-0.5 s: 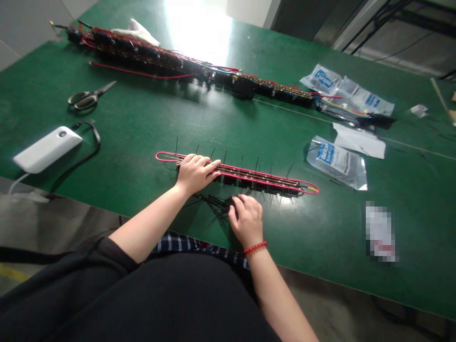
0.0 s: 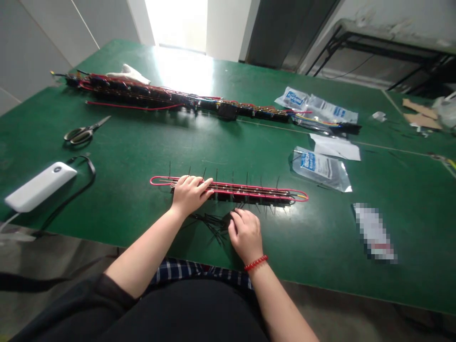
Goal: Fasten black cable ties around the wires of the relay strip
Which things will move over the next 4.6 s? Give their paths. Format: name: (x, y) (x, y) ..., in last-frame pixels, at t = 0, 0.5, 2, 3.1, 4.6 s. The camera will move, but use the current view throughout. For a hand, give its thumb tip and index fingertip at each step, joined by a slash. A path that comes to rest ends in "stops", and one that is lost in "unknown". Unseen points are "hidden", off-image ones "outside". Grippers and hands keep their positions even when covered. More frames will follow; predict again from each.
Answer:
right hand: (233, 220)/(230, 212) (240, 215)/(232, 208) (235, 215)/(230, 212) (241, 227)/(239, 223) (236, 224)/(236, 228)

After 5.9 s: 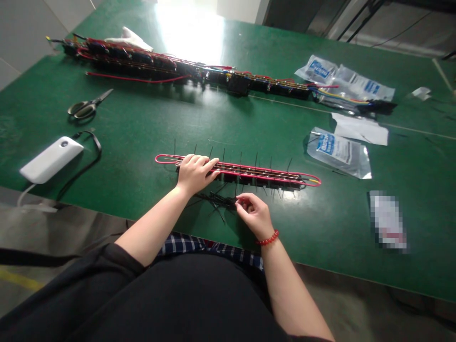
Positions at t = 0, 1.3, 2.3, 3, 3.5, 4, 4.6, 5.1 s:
black cable tie: hidden (230, 200) (230, 201) (250, 203) (251, 202) (247, 202) (250, 205) (248, 167)
right hand: (236, 204)/(236, 200) (239, 203)/(237, 199) (241, 202)/(244, 201) (259, 204)/(255, 200) (260, 203)/(258, 202) (258, 203)/(256, 202) (256, 200)/(256, 202) (252, 159)/(259, 157)

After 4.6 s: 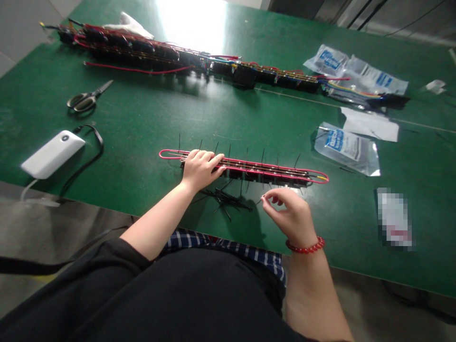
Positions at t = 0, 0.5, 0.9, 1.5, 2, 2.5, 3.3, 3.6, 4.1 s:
black cable tie: (258, 202) (257, 164) (237, 153) (235, 163) (232, 165) (233, 166) stops
left hand: (224, 167)/(223, 156) (224, 167)/(223, 156) (224, 167)/(223, 156) (224, 168)/(223, 157) (224, 170)/(223, 157) (227, 170)/(223, 155) (220, 175)/(232, 166) (223, 176)/(231, 173) (227, 177)/(230, 177)
right hand: (264, 197)/(264, 199) (262, 155)/(269, 153) (240, 147)/(243, 145) (238, 159)/(236, 161) (236, 160)/(233, 163) stops

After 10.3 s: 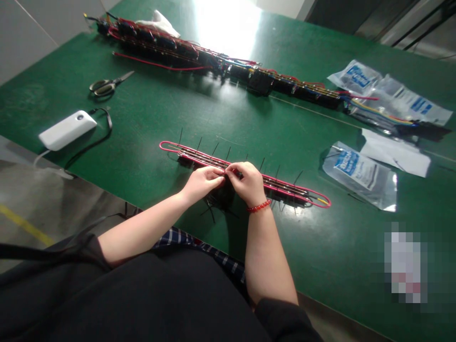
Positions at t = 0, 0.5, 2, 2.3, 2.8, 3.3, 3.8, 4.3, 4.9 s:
left hand: (226, 179)/(225, 175) (228, 174)/(227, 172) (216, 170)/(220, 166) stops
right hand: (229, 172)/(226, 173) (230, 170)/(227, 171) (230, 168)/(230, 171) (229, 170)/(226, 173) (224, 181)/(219, 181) (223, 181)/(217, 179) (223, 181)/(217, 178) (224, 180)/(218, 179) (221, 184)/(216, 187)

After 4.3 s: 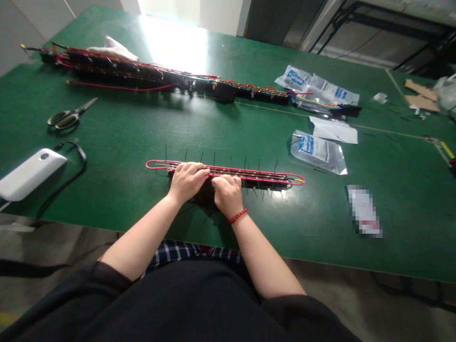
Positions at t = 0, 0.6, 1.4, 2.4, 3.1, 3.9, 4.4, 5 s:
right hand: (217, 184)/(211, 185) (215, 188)/(212, 191) (209, 181)/(211, 176) (211, 180)/(214, 183) (211, 181)/(214, 185) (208, 192)/(208, 198) (213, 182)/(216, 193) (210, 187)/(212, 190)

